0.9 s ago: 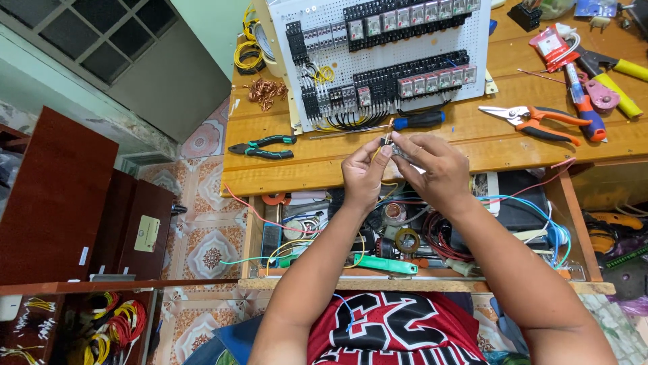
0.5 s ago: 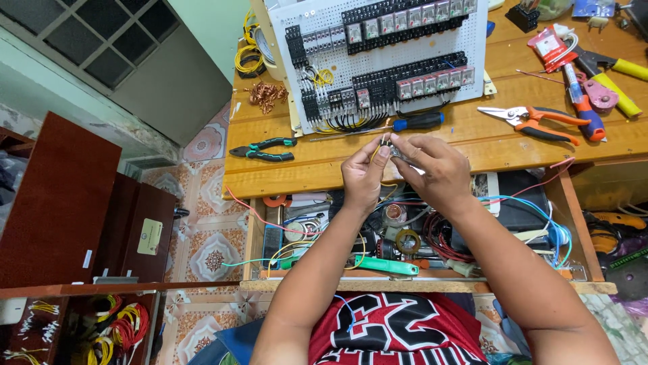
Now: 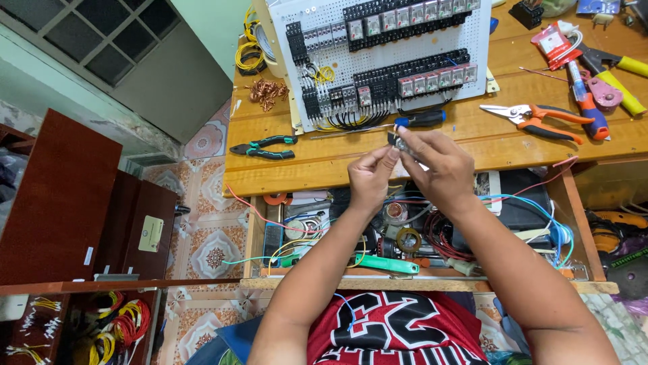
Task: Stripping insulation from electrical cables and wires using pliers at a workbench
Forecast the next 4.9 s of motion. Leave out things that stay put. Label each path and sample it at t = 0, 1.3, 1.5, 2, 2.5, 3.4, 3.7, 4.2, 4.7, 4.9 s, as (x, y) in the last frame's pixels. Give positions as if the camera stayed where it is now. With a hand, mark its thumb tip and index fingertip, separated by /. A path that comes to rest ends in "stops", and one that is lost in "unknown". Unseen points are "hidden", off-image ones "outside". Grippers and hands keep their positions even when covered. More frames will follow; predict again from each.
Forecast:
silver utility knife: (410, 152) (414, 158) (414, 157) (413, 158) (414, 157) (454, 125) (476, 133) (499, 138) stops
short yellow wire: (394, 189) (394, 187) (394, 187) (393, 187) (393, 187) (391, 185) (389, 186) (371, 187) (359, 188) (371, 194)
left hand: (396, 151)/(396, 143) (388, 153)/(390, 134) (391, 152)/(390, 132) (395, 151)/(392, 134) (394, 153)/(393, 134) (376, 143)/(382, 130) (365, 144)/(372, 140) (335, 135)/(342, 126) (351, 141)/(355, 133) (376, 157)/(382, 154)
right hand: (400, 151)/(400, 136) (402, 156)/(396, 138) (402, 157)/(398, 139) (402, 157)/(397, 139) (404, 157)/(398, 140) (443, 130)/(447, 108) (462, 138)/(468, 123) (412, 157)/(416, 141) (386, 170)/(382, 160) (394, 153)/(381, 140)

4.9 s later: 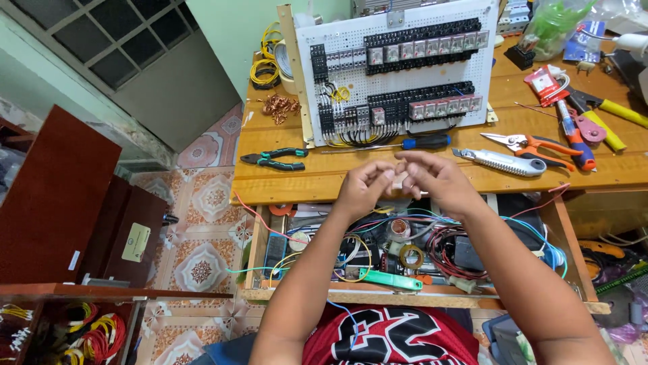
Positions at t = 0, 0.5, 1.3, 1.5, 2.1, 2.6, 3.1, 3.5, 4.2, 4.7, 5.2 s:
short yellow wire: (385, 208) (390, 216) (396, 203) (398, 201) (389, 199) (407, 205) (397, 199) (397, 200) (383, 218) (356, 254) (341, 237)
left hand: (391, 173)/(397, 170) (396, 181)/(401, 173) (392, 179)/(392, 177) (395, 179)/(394, 177) (383, 171)/(382, 171) (400, 187)/(394, 176) (398, 182)/(393, 163) (399, 179)/(396, 166) (385, 171)/(384, 169) (353, 196)/(351, 193) (323, 210)/(320, 210)
right hand: (410, 170)/(397, 157) (398, 181)/(402, 179) (396, 190)/(400, 192) (402, 185)/(405, 186) (395, 181)/(398, 183) (414, 170)/(416, 175) (413, 173)/(415, 175) (406, 175)/(408, 174) (413, 172)/(401, 164) (364, 187)/(357, 183) (330, 189)/(334, 196)

